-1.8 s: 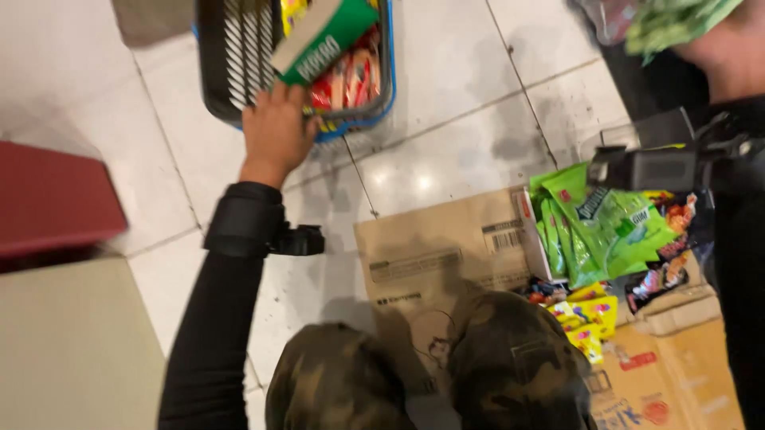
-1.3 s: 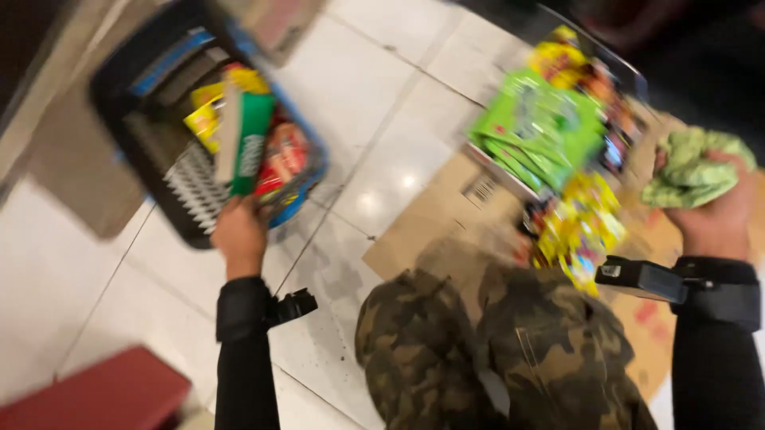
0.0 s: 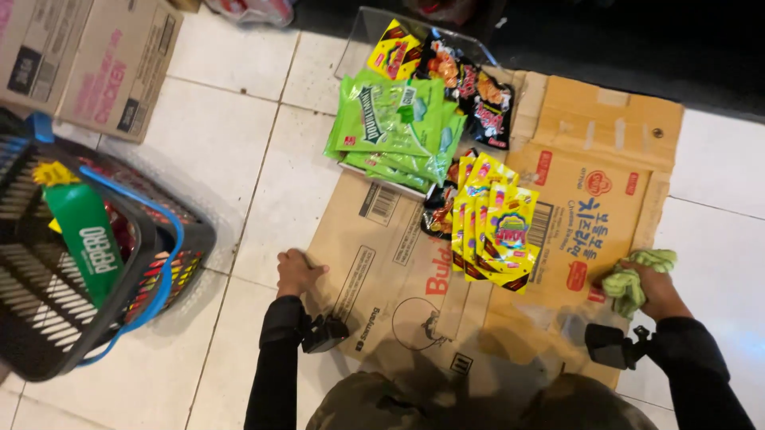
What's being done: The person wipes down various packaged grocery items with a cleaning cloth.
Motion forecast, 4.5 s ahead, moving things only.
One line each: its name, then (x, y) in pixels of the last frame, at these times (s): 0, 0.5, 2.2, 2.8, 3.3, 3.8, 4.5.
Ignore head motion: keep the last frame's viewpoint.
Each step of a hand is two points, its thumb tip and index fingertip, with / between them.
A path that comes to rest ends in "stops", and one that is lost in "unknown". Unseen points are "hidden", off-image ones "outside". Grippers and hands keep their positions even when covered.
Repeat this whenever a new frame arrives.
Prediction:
green striped cleaning cloth: (631, 279) (626, 258) (682, 232) (710, 147) (752, 22) (511, 0) outside
flattened cardboard mat: (484, 257) (495, 222) (512, 222) (466, 152) stops
left hand: (326, 270)/(295, 258) (331, 255)/(309, 246) (380, 270)/(339, 268) (424, 138)/(409, 137) (375, 79)/(359, 88) (319, 34)/(314, 46) (329, 27)/(329, 33)
right hand: (624, 262)/(619, 262) (618, 239)/(620, 235) (670, 241)/(669, 218) unknown

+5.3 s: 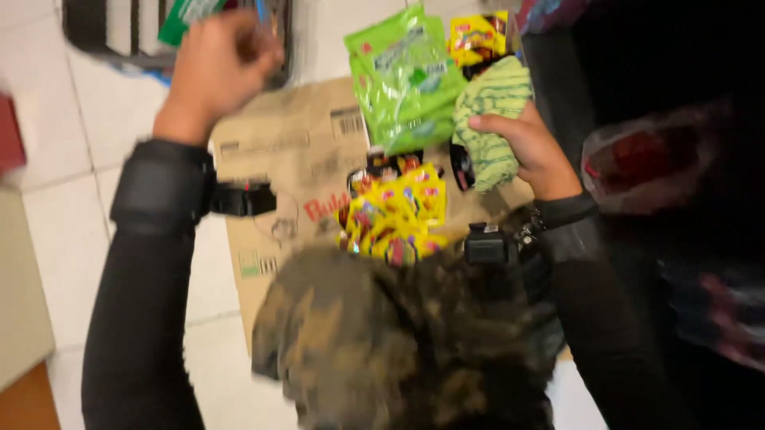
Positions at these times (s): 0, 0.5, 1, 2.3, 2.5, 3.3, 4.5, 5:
green striped cleaning cloth: (493, 119) (506, 228) (469, 281) (498, 276) (497, 281) (458, 293) (397, 348) (499, 297)
yellow candy pouch: hidden hidden (423, 273) (464, 252) (473, 255) (483, 269) (440, 264) (418, 300)
left hand: (272, 49)/(265, 46) (377, 157)/(369, 160) (414, 263)/(397, 249) (440, 311)/(444, 258) (437, 284)/(463, 271) (436, 287)/(468, 293) (371, 299)/(423, 293) (355, 297)/(392, 287)
right hand: (474, 118)/(476, 84) (497, 221)/(500, 203) (460, 269)/(456, 264) (472, 280)/(490, 243) (473, 281)/(502, 249) (436, 292)/(446, 260) (404, 333)/(405, 312) (492, 277)/(491, 259)

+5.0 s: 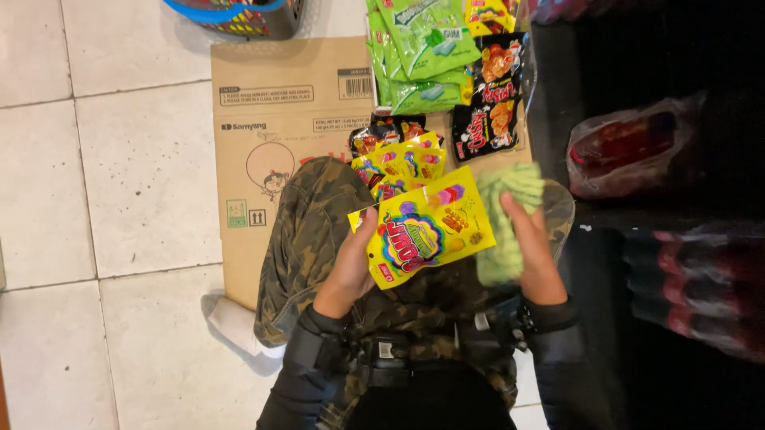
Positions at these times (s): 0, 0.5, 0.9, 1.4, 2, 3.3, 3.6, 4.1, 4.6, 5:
green striped cleaning cloth: (507, 221) (456, 288) (447, 246) (430, 256) (476, 192) (497, 232) (530, 174) (472, 217) (467, 224) (537, 243)
yellow candy pouch: (423, 227) (414, 242) (416, 285) (459, 244) (568, 151) (537, 241) (562, 173) (576, 156) stops
yellow candy pouch: (400, 177) (400, 177) (400, 177) (400, 177) (400, 177) (400, 177) (400, 177) (422, 206) (432, 210) (446, 243)
left hand: (372, 208)/(407, 204) (387, 198)/(403, 183) (407, 219)/(449, 220) (399, 207)/(441, 213) (454, 177)/(456, 135) (433, 200)/(431, 188) (462, 159)/(471, 131) (409, 198)/(400, 189) (418, 207)/(407, 188) (420, 233)/(432, 221)
right hand: (503, 201)/(502, 185) (445, 279)/(451, 251) (440, 251)/(433, 233) (423, 253)/(430, 237) (463, 179)/(462, 147) (479, 217)/(485, 204) (517, 157)/(532, 148) (473, 200)/(479, 191) (459, 213)/(460, 205) (509, 236)/(532, 215)

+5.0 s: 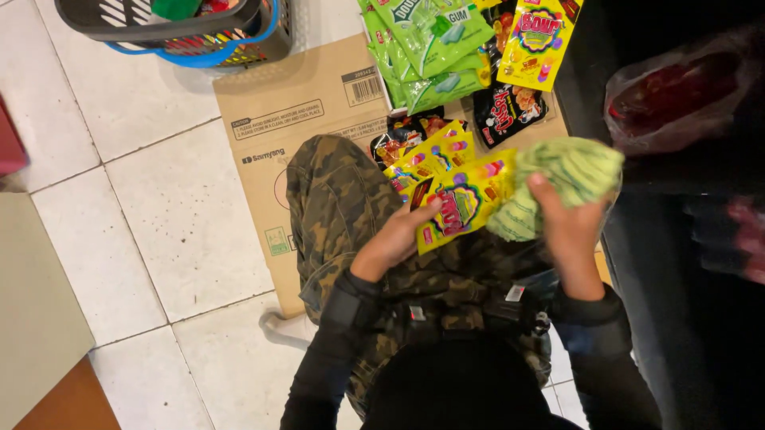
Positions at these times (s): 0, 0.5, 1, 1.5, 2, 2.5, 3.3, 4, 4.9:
green striped cleaning cloth: (559, 182) (455, 211) (503, 176) (487, 192) (486, 200) (450, 201) (479, 190) (521, 178) (469, 250)
yellow candy pouch: (464, 201) (481, 165) (466, 209) (495, 157) (481, 172) (481, 166) (454, 183) (468, 205) (471, 169)
left hand: (438, 200)/(450, 189) (428, 193)/(461, 183) (446, 195)/(482, 185) (477, 207)/(477, 168) (476, 188)/(471, 154) (429, 186)/(459, 173) (409, 176)/(454, 161) (427, 180)/(469, 172) (449, 171)/(479, 167)
right hand: (527, 180)/(548, 154) (439, 229)/(445, 176) (495, 163)/(519, 134) (484, 200)/(496, 175) (473, 222)/(497, 167) (451, 211)/(461, 172) (475, 190)/(480, 160) (520, 179)/(532, 143) (470, 257)/(468, 225)

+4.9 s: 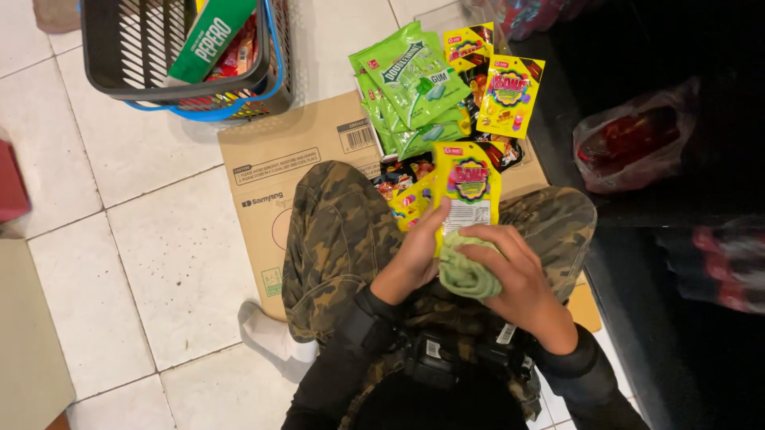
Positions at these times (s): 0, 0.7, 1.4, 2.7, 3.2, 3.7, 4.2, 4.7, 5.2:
green striped cleaning cloth: (469, 268) (471, 232) (541, 199) (541, 136) (486, 186) (531, 146) (462, 194) (468, 186) (467, 186)
yellow candy pouch: (466, 197) (480, 187) (511, 166) (513, 53) stops
yellow candy pouch: (415, 205) (415, 205) (415, 205) (460, 171) (458, 175) (473, 176) (453, 152) (460, 166) (477, 180)
left hand: (447, 200)/(473, 197) (450, 207)/(484, 210) (507, 191)/(492, 148) (448, 164)/(444, 155) (451, 181)/(444, 178) (474, 199)/(471, 185) (438, 179)/(456, 174) (447, 185)/(471, 182) (454, 194)/(476, 185)
right hand: (470, 275)/(466, 244) (473, 239)/(479, 210) (517, 201)/(518, 170) (520, 141)/(536, 117) (475, 194)/(475, 178) (506, 160)/(514, 134) (485, 214)/(465, 171) (485, 197)/(480, 160) (474, 192)/(475, 155)

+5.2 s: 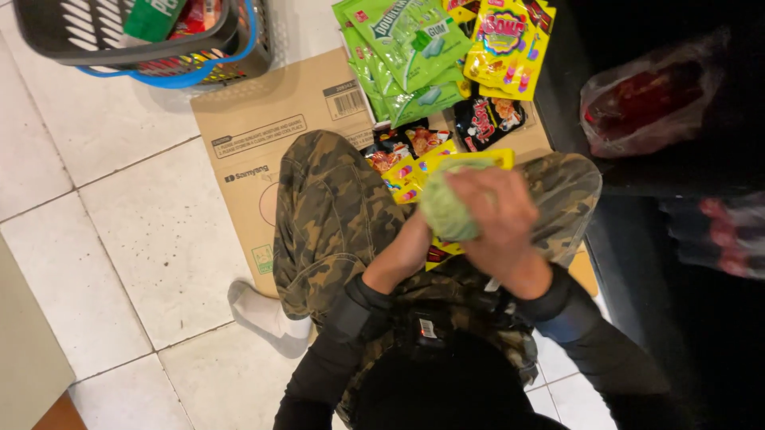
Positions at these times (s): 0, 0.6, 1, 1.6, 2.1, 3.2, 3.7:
green striped cleaning cloth: (449, 201) (434, 228) (509, 189) (457, 209) (472, 200) (544, 203) (588, 160)
yellow candy pouch: (460, 191) (439, 190) (436, 205) (448, 199) (447, 212) (461, 214) (458, 180)
left hand: (436, 197)/(459, 185) (408, 183)/(448, 184) (434, 198)/(442, 192) (429, 190)/(448, 191) (427, 188)/(451, 192) (410, 205)/(416, 183) (433, 212)/(443, 190)
right hand: (457, 205)/(457, 170) (435, 232)/(434, 202) (493, 193)/(497, 171) (462, 226)/(458, 186) (462, 221)/(460, 180) (507, 226)/(513, 191) (548, 158)/(583, 134)

